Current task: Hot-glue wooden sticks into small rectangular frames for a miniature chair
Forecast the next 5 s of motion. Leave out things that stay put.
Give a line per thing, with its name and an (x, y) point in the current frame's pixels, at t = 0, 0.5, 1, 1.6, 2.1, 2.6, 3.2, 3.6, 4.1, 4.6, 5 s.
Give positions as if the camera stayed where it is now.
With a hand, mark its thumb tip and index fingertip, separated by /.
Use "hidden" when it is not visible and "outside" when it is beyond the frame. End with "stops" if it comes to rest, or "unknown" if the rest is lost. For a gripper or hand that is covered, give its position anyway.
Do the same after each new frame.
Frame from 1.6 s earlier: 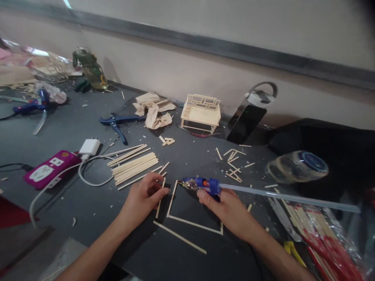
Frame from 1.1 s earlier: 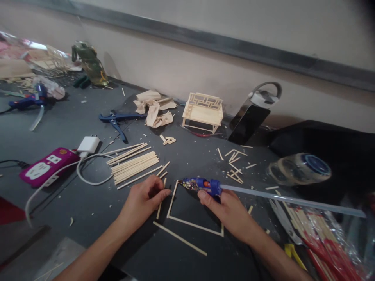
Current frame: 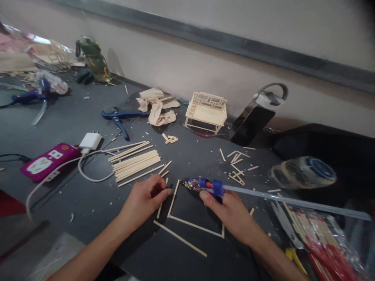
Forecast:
blue hot glue gun: (209, 187) (209, 186) (209, 186) (209, 186) (209, 185) (210, 186) (215, 187) (224, 196) (207, 229) stops
right hand: (201, 191)/(195, 189) (201, 190)/(195, 190) (201, 191)/(195, 191) (201, 191)/(195, 188) (201, 191)/(195, 189) (202, 191)/(196, 189) (208, 191)/(201, 192) (214, 204)/(211, 213) (198, 239)/(192, 231) (197, 236)/(192, 228) (197, 236)/(190, 227)

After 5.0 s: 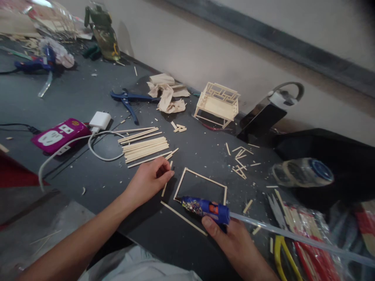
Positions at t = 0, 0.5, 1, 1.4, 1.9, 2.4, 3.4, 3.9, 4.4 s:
blue hot glue gun: (210, 209) (210, 210) (210, 209) (210, 208) (210, 209) (211, 209) (224, 215) (272, 245) (265, 225)
short wooden stick: (167, 179) (167, 179) (167, 179) (167, 179) (167, 179) (167, 179) (167, 179) (167, 178) (176, 185)
left hand: (173, 172)/(170, 174) (172, 172)/(169, 174) (172, 172)/(169, 174) (173, 172)/(169, 174) (173, 172)/(169, 174) (173, 172)/(169, 174) (173, 172)/(169, 173) (173, 172)/(169, 173) (183, 181)/(179, 180)
right hand: (203, 216)/(195, 209) (203, 216)/(194, 209) (203, 215)/(193, 208) (202, 216)/(194, 208) (203, 216)/(194, 208) (204, 216)/(194, 206) (217, 224)/(205, 213) (251, 254)/(242, 227) (252, 229)/(261, 215)

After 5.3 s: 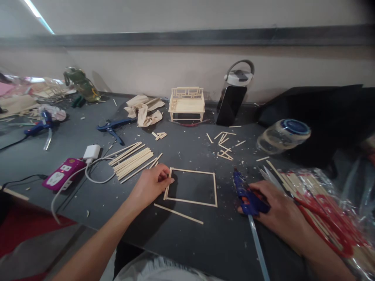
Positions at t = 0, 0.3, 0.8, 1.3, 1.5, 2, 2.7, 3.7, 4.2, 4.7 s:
blue hot glue gun: (247, 198) (248, 199) (249, 198) (246, 199) (245, 198) (242, 195) (238, 199) stops
rectangular wooden stick frame: (192, 187) (192, 187) (192, 187) (192, 187) (192, 187) (192, 187) (191, 186) (187, 183) (188, 181) (188, 179)
short wooden stick: (168, 183) (169, 183) (169, 183) (168, 184) (169, 183) (168, 184) (168, 184) (168, 196) stops
left hand: (173, 180)/(169, 178) (174, 180)/(170, 179) (174, 180)/(170, 178) (174, 177)/(170, 178) (168, 167)/(166, 165) (165, 170)/(174, 166) (165, 172)/(177, 168) (161, 183)/(165, 183) stops
right hand: (243, 203)/(247, 191) (244, 203)/(248, 191) (243, 203)/(249, 190) (245, 204)/(247, 191) (246, 203)/(246, 189) (243, 203)/(243, 187) (207, 206)/(204, 207) (178, 218)/(182, 218) (175, 211)/(179, 210) (179, 206)/(180, 213)

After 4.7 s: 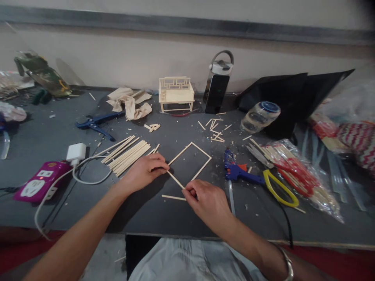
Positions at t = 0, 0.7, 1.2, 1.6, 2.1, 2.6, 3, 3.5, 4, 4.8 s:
rectangular wooden stick frame: (189, 165) (188, 165) (188, 164) (189, 166) (189, 166) (189, 166) (189, 165) (189, 165) (188, 165) (197, 170)
short wooden stick: (176, 180) (175, 179) (175, 179) (175, 180) (175, 180) (174, 179) (175, 179) (175, 179) (175, 179) (195, 192)
left hand: (166, 169)/(170, 170) (164, 166)/(167, 168) (164, 166)/(166, 168) (163, 166)/(166, 169) (163, 166)/(166, 168) (162, 166)/(165, 168) (161, 165)/(166, 168) (161, 166)/(166, 169) (163, 166)/(166, 169) (177, 187)/(181, 189)
right hand: (186, 189)/(189, 195) (186, 190)/(189, 196) (186, 190)/(188, 197) (185, 191)/(188, 196) (188, 192)/(188, 196) (188, 190)/(189, 197) (187, 190)/(188, 196) (188, 189)/(189, 196) (189, 190)/(189, 195) (215, 197)/(213, 199)

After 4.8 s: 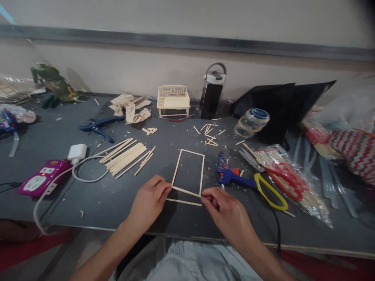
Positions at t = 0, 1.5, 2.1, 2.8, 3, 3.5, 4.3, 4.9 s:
right hand: (205, 198)/(203, 199) (205, 194)/(202, 196) (204, 196)/(200, 193) (198, 193)/(200, 201) (198, 194)/(198, 199) (210, 195)/(205, 192) (206, 196)/(203, 199) (207, 196)/(202, 200)

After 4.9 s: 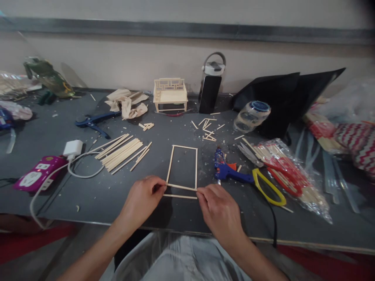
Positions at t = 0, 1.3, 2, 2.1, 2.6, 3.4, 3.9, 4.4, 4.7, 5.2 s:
left hand: (163, 186)/(166, 187) (174, 148)/(170, 151) (174, 154)/(170, 157) (174, 154)/(170, 157) (176, 155)/(171, 159) (172, 187)/(177, 186) (171, 188)/(176, 189) (172, 187)/(176, 190) (171, 187)/(175, 190) (165, 189)/(171, 186)
right hand: (201, 191)/(197, 196) (204, 156)/(205, 159) (197, 161)/(201, 167) (197, 161)/(201, 167) (197, 161)/(201, 167) (203, 192)/(202, 191) (199, 190)/(199, 192) stops

